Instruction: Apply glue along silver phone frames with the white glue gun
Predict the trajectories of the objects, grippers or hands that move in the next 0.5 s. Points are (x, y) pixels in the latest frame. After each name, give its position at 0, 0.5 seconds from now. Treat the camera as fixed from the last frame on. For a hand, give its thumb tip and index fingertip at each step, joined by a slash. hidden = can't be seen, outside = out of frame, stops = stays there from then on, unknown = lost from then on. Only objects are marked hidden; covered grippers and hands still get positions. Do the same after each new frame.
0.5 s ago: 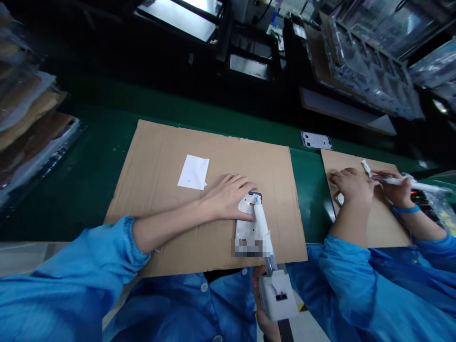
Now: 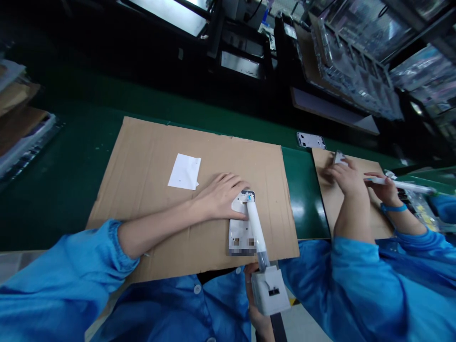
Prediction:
right hand: (330, 174)/(324, 175) (326, 143)/(320, 131)

